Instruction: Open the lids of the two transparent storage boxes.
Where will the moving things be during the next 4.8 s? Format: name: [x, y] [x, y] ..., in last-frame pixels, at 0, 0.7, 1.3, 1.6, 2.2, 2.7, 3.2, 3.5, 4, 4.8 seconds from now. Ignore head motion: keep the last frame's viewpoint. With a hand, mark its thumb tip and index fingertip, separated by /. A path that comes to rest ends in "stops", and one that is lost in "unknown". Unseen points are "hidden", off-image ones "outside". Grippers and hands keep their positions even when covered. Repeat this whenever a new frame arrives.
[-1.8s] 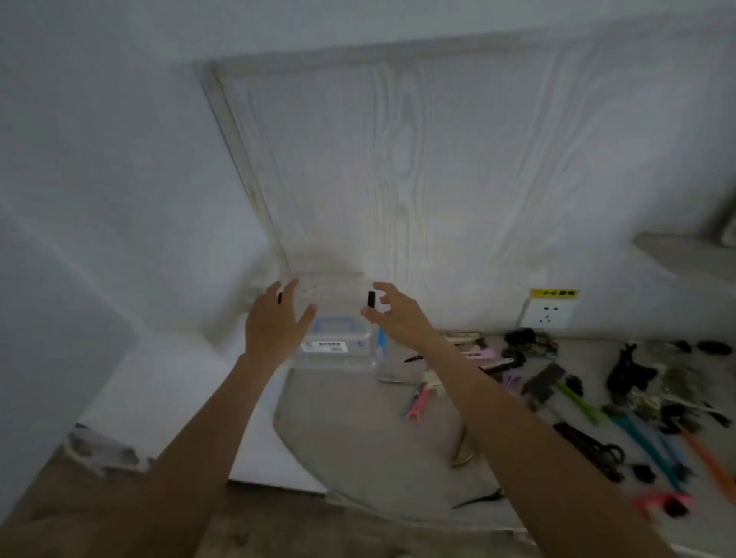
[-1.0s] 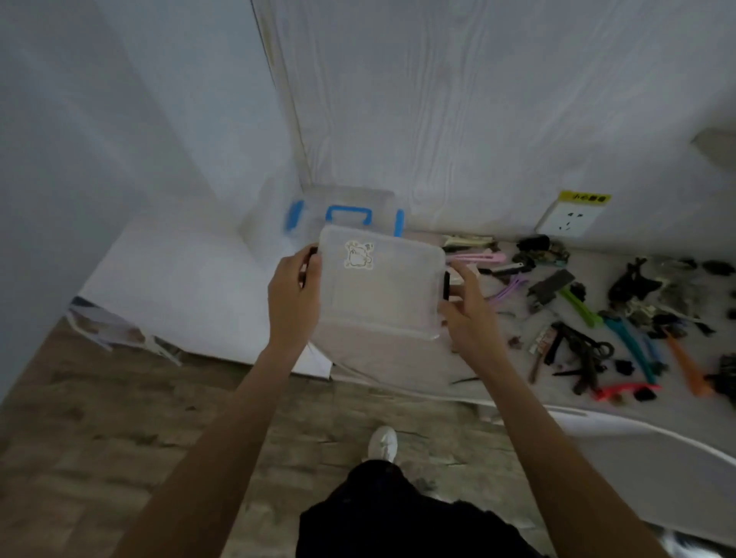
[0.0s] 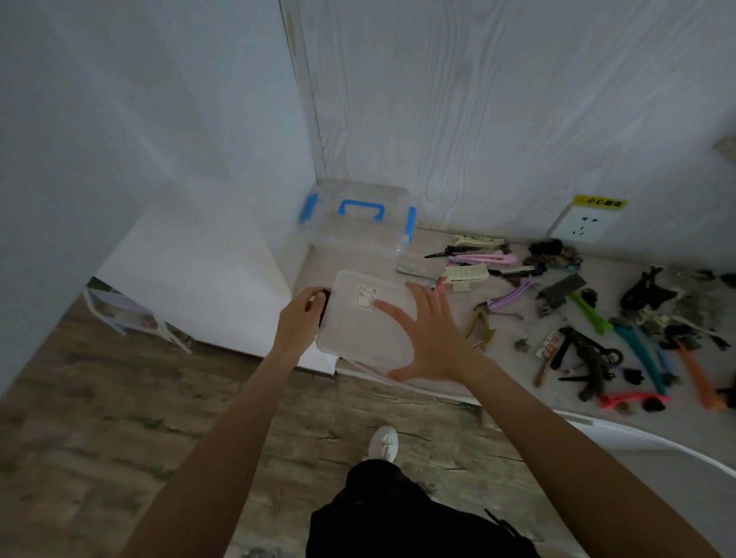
clear box with black latches: [370, 326] [304, 312] [354, 301] stops
clear lid with cartoon sticker: [370, 319] [358, 331] [356, 309] stops
clear box with blue latches: [359, 225] [359, 225] [359, 225] [359, 225] [371, 238] [374, 238] [366, 232] stops
clear lid with blue handle: [361, 208] [361, 208] [361, 208] [361, 208] [374, 220] [381, 223] [382, 210] [371, 203] [379, 203] [368, 199]
left hand: [319, 292]/[332, 292] [217, 295]/[236, 291] [295, 279]/[304, 285] [316, 256]/[305, 235] [348, 258]/[348, 247] [325, 215]/[324, 219] [338, 217]/[329, 204] [335, 221]/[314, 197] [340, 255]/[344, 249] [435, 264]/[440, 244]
right hand: [383, 373]/[378, 297] [377, 363]/[374, 305] [404, 282]/[403, 271] [406, 255]/[410, 233] [418, 222]/[422, 218] [400, 269]/[405, 250] [412, 211]/[413, 206] [397, 205]/[398, 199] [412, 204]/[423, 187] [500, 295]/[517, 272]

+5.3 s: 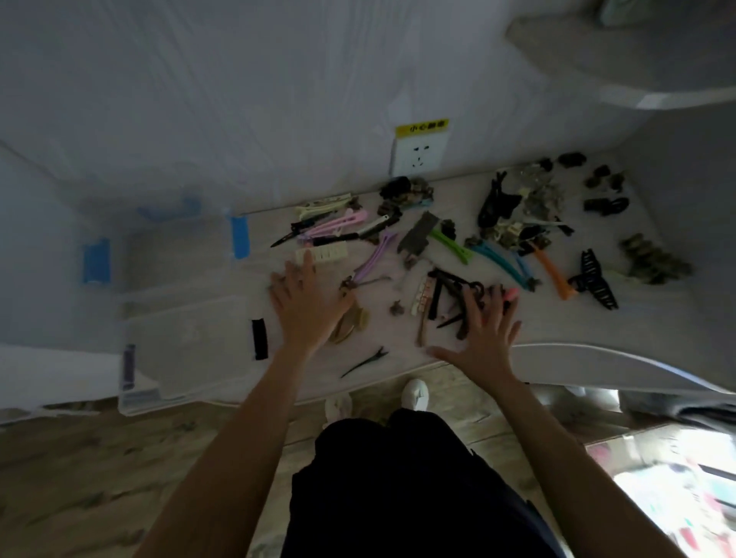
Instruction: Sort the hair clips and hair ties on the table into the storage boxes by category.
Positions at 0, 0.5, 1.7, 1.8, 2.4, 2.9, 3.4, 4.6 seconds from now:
tan claw clip: [350, 321] [352, 313] [201, 213] [167, 225] [193, 265] [197, 266] stops
dark gray slotted claw clip: [458, 288] [427, 264] [343, 206] [292, 211] [207, 243] [215, 253] [222, 263] [222, 263]
cream rectangular claw clip: [323, 253] [323, 253] [323, 253] [323, 253] [323, 253] [323, 253] [358, 226] [176, 266]
gray rectangular claw clip: [419, 232] [419, 232] [419, 232] [419, 232] [419, 232] [419, 232] hidden [187, 214]
neon red long clip: [509, 295] [460, 257] [446, 270] stops
green long clip: [451, 245] [430, 221] [420, 217] stops
thin black pointed clip: [365, 361] [373, 356] [362, 290] stops
left hand: [355, 291]/[305, 253] [385, 368]/[350, 293] [219, 232]/[172, 188] [188, 233]/[145, 195] [174, 244]/[178, 233] [218, 221]/[223, 208] [358, 253]/[361, 214] [136, 243]/[147, 249]
right hand: [423, 345]/[466, 286] [390, 294]/[414, 240] [351, 201]/[345, 206] [300, 206]/[306, 210] [169, 229]/[195, 211] [340, 238]/[343, 217] [384, 242]/[380, 207] [187, 206]/[198, 184]

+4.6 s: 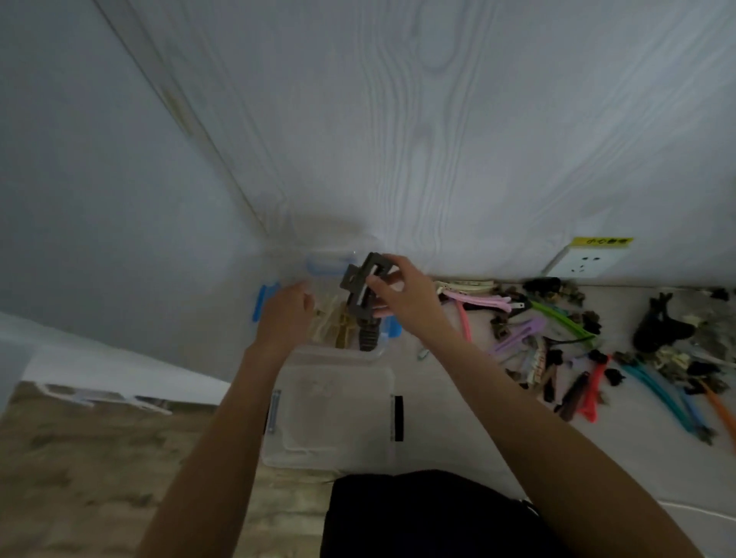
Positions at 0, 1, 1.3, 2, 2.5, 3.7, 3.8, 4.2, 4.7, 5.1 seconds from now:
gray rectangular claw clip: [366, 284] [303, 318] [303, 318] hidden hidden hidden hidden hidden hidden hidden
large black claw clip: [659, 326] [659, 326] [659, 326] [670, 325] [676, 315] [329, 305] [329, 306] [321, 308] [326, 315] [320, 314]
black slotted claw clip: outside outside outside outside [722, 399] [360, 274] [356, 278] [344, 278] [337, 292] [344, 294]
left hand: [305, 294]/[309, 301] [512, 344]/[515, 332] [658, 386]/[664, 358] [674, 333]/[677, 315] [669, 329]/[672, 303] [332, 320]/[331, 294] [334, 318]/[329, 293] [325, 316]/[327, 291] [324, 306]/[318, 288] [307, 318]/[317, 291]
right hand: [371, 279]/[379, 258] [548, 375]/[539, 363] outside outside [712, 418]/[717, 397] [355, 282]/[357, 262] [355, 281]/[350, 258] [352, 271]/[345, 255] [357, 293]/[341, 284] [372, 305]/[356, 284]

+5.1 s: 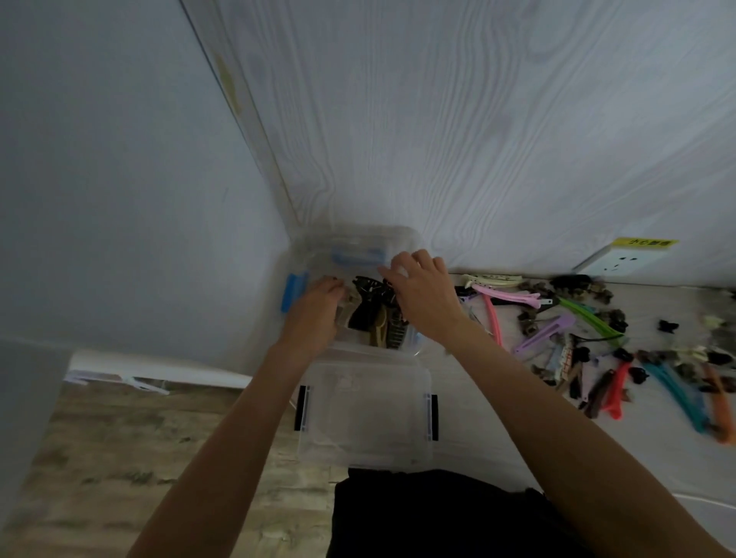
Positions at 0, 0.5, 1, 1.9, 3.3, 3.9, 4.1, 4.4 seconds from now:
olive claw clip: outside outside outside [729, 375] [658, 352] [529, 287] [445, 265] [375, 298]
silver wire claw clip: [729, 327] [729, 327] [729, 327] [729, 327] [646, 313] [633, 296] [567, 295] [484, 282]
neon red long clip: [618, 390] [618, 390] [618, 390] [590, 384] [591, 414] stops
orange long clip: [720, 404] [720, 404] [720, 404] [694, 387] [635, 407] stops
left hand: [337, 312]/[345, 284] [348, 300]/[349, 283] [655, 375]/[656, 355] [710, 416]/[690, 359] [677, 379]/[670, 333] [544, 302]/[524, 281] [454, 280]/[441, 261] [386, 313]/[371, 286]
right hand: [405, 300]/[388, 278] [383, 306]/[380, 308] [711, 420]/[699, 399] outside [661, 315]/[651, 291] [661, 292]/[651, 282] [596, 291]/[589, 283] [493, 288]/[486, 277]

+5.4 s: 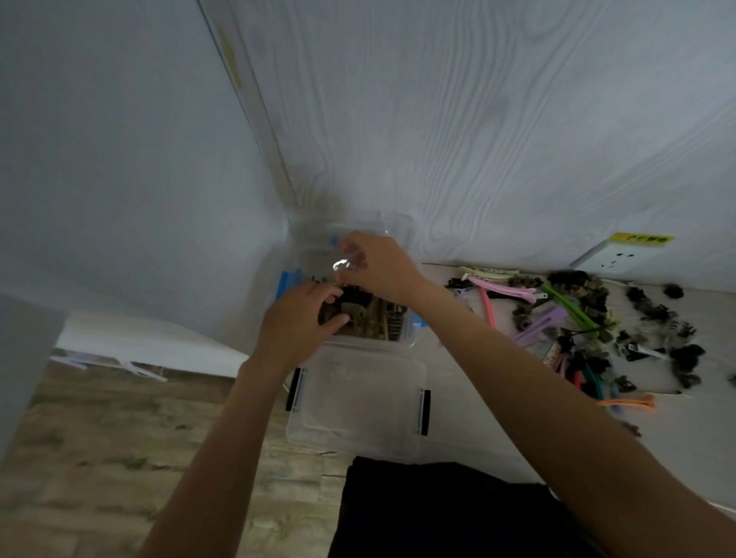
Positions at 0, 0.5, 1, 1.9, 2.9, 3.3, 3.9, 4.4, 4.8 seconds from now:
olive claw clip: [345, 311] [365, 316] [339, 313] [359, 304] [368, 300] stops
salmon pink long clip: [488, 307] [488, 307] [488, 307] [488, 307] [490, 303] [491, 336] [581, 370] [574, 378] [560, 384]
neon red long clip: [583, 409] [583, 409] [583, 409] hidden [576, 394] [585, 382] [627, 369] [644, 379] [648, 365]
orange long clip: [627, 403] [627, 403] [627, 403] [627, 403] [627, 403] [628, 389] [608, 377] [620, 377] [616, 362]
left hand: [348, 316]/[340, 291] [362, 318]/[354, 305] [313, 322]/[317, 296] [320, 310]/[322, 287] [508, 336]/[496, 308] [498, 366]/[501, 334] [606, 408]/[584, 382] [578, 398]/[569, 377] [573, 409]/[571, 386]
right hand: [339, 271]/[341, 250] [363, 281]/[339, 269] [349, 333]/[343, 321] [367, 309]/[366, 284] [567, 409]/[580, 393] [586, 406]/[593, 369] [626, 389]/[631, 386] [635, 392]/[644, 398] [638, 387]/[639, 388]

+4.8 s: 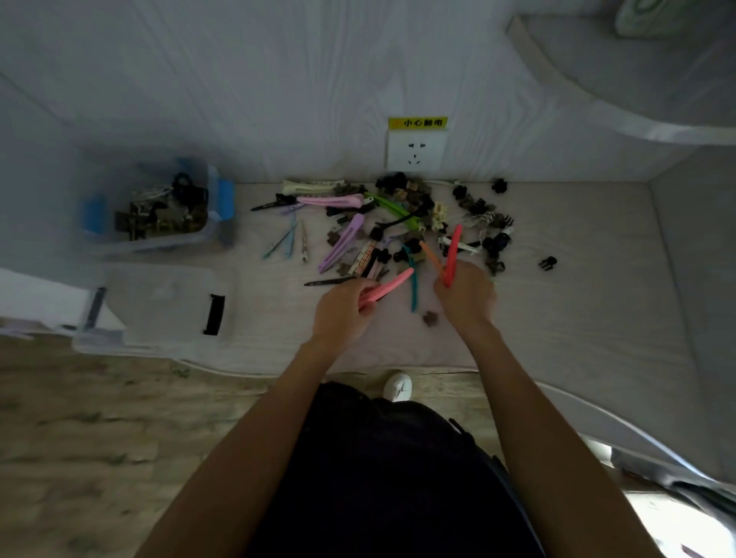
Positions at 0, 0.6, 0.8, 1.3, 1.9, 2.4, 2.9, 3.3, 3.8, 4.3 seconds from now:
salmon pink long clip: [388, 286] [189, 292] [192, 304] [189, 288] stops
neon red long clip: [452, 255] [267, 247] [196, 249] [162, 310] stops
orange long clip: [434, 259] [266, 262] [195, 258] [190, 296] stops
light blue long clip: hidden [243, 275] [179, 274] hidden hidden hidden hidden hidden hidden hidden
purple long clip: [342, 242] [342, 242] [342, 242] [342, 242] [352, 229] [359, 246] [371, 223] [312, 197] [349, 219] [341, 226]
pale pink long clip: [331, 200] [331, 200] [331, 200] [331, 200] [331, 200] [331, 200] [331, 200] [318, 193] [349, 217] [343, 225]
bunch of slim pastel clips: [287, 240] [287, 240] [287, 240] [287, 240] [293, 242] [298, 243] [308, 235] [292, 212] [300, 229] [288, 229]
left hand: [372, 302]/[376, 282] [153, 310]/[161, 290] [152, 313]/[152, 286] [98, 317]/[96, 284] [287, 241]/[284, 218] [293, 251]/[291, 238] [300, 243]/[299, 232] [283, 219]/[284, 212] [289, 230]/[290, 220] [283, 233]/[282, 224]
right hand: [440, 276]/[446, 278] [243, 280]/[250, 281] [182, 282]/[194, 286] [156, 281]/[169, 266] [337, 284]/[338, 273] [354, 248]/[371, 229] [370, 243]/[374, 216] [335, 202]/[327, 191] [355, 225]/[357, 215] [357, 237]/[357, 224]

